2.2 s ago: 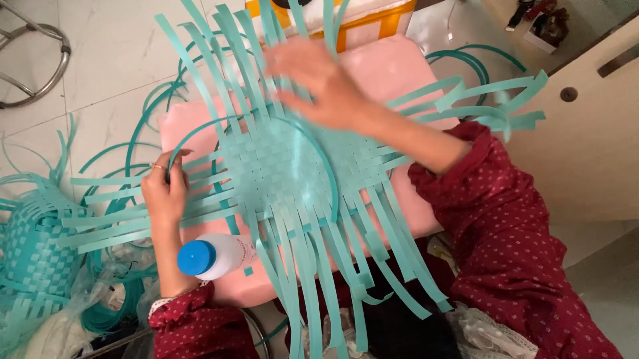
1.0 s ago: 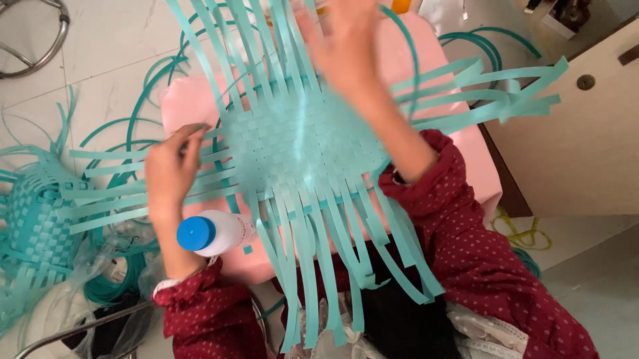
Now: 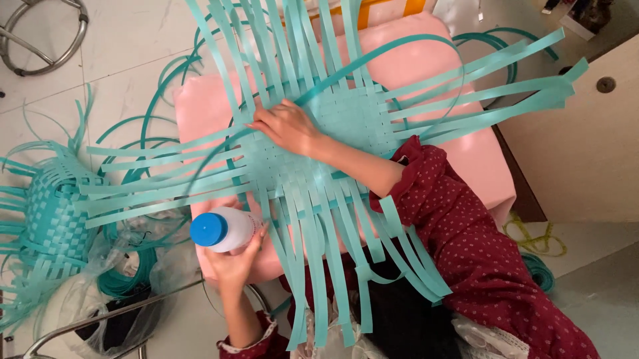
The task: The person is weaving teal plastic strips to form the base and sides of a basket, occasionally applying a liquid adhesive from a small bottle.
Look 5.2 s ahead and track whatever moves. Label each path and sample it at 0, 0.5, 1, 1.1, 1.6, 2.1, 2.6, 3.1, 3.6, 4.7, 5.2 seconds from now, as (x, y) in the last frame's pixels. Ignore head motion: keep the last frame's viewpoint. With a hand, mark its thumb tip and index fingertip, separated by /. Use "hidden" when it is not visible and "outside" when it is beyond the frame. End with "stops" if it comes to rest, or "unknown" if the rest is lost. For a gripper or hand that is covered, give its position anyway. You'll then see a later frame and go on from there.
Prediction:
long dark teal plastic strip: (324, 84) (322, 83) (318, 95) (302, 92) (221, 59) (148, 102) (190, 69) (178, 81) (160, 99) (177, 162) (117, 235)
white bottle with blue cap: (225, 229) (227, 249) stops
left hand: (280, 227)/(235, 209) (260, 253)/(240, 224) (181, 240)/(181, 221) (177, 235)/(181, 220) (129, 268)/(94, 268) (173, 207)/(189, 210) (197, 218)/(175, 206) (129, 301)/(74, 296) (158, 132)/(117, 80) (213, 187)/(189, 182) (133, 241)/(119, 230)
right hand: (250, 125)/(261, 124) (252, 124)/(253, 125) (248, 121)/(254, 115) (241, 136)/(265, 128) (213, 173)/(209, 141) (192, 113)/(181, 92) (296, 63)/(300, 69) unknown

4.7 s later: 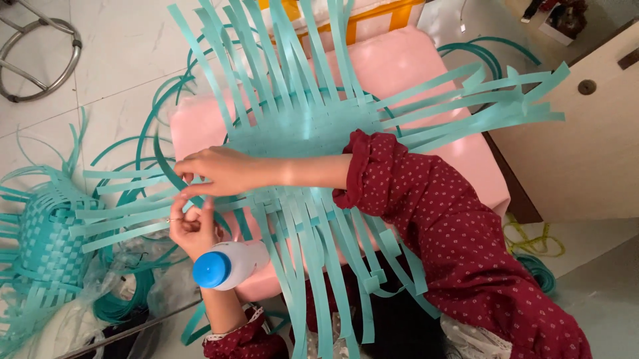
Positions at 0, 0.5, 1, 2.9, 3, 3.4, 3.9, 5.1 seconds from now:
long dark teal plastic strip: (175, 179) (118, 254) (107, 229) (107, 219) (110, 216) (124, 209) (131, 201) (114, 225)
left hand: (211, 202)/(187, 198) (133, 259)/(120, 249) (136, 240)/(119, 225) (161, 238)/(147, 224) (156, 239)/(150, 223) (153, 240)/(134, 235) (150, 222)/(158, 220) (119, 235)/(121, 211)

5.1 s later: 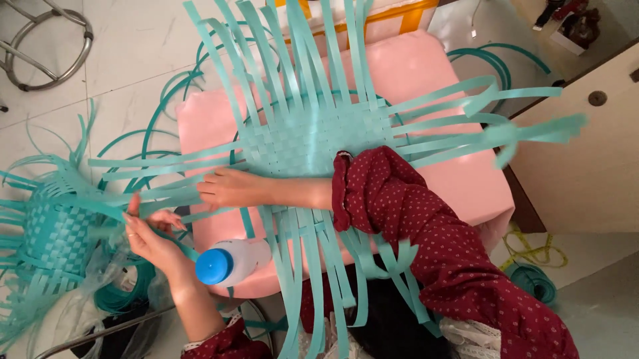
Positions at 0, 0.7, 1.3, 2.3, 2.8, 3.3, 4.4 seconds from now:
long dark teal plastic strip: (122, 214) (161, 186) (267, 195) (149, 179) (135, 181) (139, 191) (156, 204)
left hand: (127, 225)/(129, 201) (142, 228)/(140, 223) (245, 238)/(223, 191) (171, 212)/(155, 200) (166, 215)/(147, 203) (161, 216)/(145, 206) (159, 217)/(147, 210)
right hand: (203, 197)/(210, 193) (224, 192)/(218, 193) (218, 211)/(213, 195) unknown

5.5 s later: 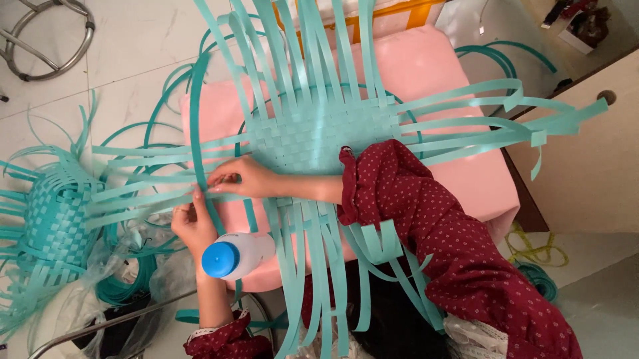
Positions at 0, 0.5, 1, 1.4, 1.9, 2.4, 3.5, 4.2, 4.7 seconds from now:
long dark teal plastic strip: (199, 170) (199, 171) (201, 179) (199, 167) (205, 163) (205, 156) (201, 171) (202, 164) (218, 172)
left hand: (194, 203)/(196, 200) (190, 201)/(194, 207) (188, 203)/(191, 198) (190, 202)/(191, 198) (192, 199)/(204, 192) (193, 198)/(203, 192) (193, 195)/(194, 189) (194, 177)/(178, 173) (192, 184)/(177, 181)
right hand: (210, 187)/(203, 181) (219, 183)/(220, 178) (214, 157)/(219, 171) (215, 155)/(213, 169) (216, 156)/(217, 168) (212, 186)/(208, 171) (231, 172)/(221, 174) (217, 174)/(219, 166) (213, 167)/(225, 162)

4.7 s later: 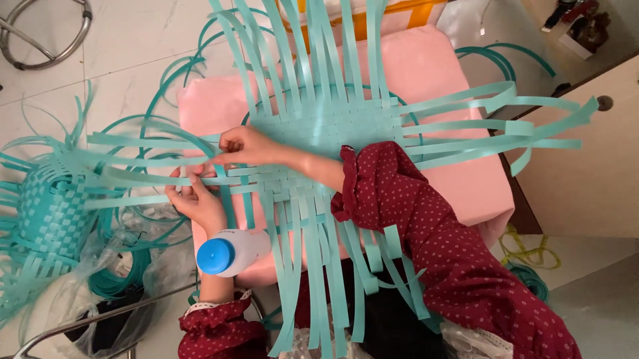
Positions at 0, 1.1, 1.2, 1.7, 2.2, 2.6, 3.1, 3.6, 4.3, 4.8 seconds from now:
long dark teal plastic strip: (218, 168) (223, 154) (222, 153) (213, 155) (211, 155) (214, 153) (212, 152) (218, 144) (217, 132) (209, 107)
left hand: (191, 179)/(176, 175) (207, 165)/(197, 169) (208, 166)/(196, 169) (209, 167)/(196, 166) (208, 168)/(200, 167) (211, 165)/(197, 161) (221, 166)/(193, 158) (214, 200)/(171, 186) (243, 279)/(232, 281) (242, 271)/(238, 271)
right hand: (213, 162)/(225, 157) (231, 133)/(224, 143) (227, 126)/(222, 138) (224, 144)/(217, 143) (216, 149)/(218, 143) (233, 148)/(216, 135) (197, 118)/(195, 103) (201, 87)/(219, 94) (219, 23)/(234, 36) unknown

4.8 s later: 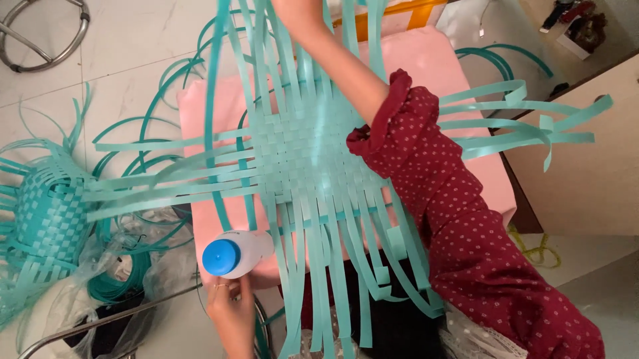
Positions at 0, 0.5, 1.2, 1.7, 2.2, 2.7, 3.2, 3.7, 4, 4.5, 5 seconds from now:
long dark teal plastic strip: (210, 110) (220, 97) (242, 72) (204, 95) (224, 71) (238, 78) (257, 77) (252, 50) (256, 58) (264, 74) (253, 52)
white bottle with blue cap: (238, 253) (238, 253) (238, 253) (232, 257) (228, 204) (236, 197) (253, 182) (252, 183) (254, 187) stops
left hand: (243, 274)/(239, 275) (234, 263)/(232, 261) (238, 259)/(220, 237) (240, 245)/(226, 236) (232, 242)/(215, 213) (229, 236)/(211, 214) (232, 244)/(227, 220) (229, 208)/(218, 211) (235, 241)/(229, 215) (214, 238)/(216, 228) (218, 198)/(206, 201)

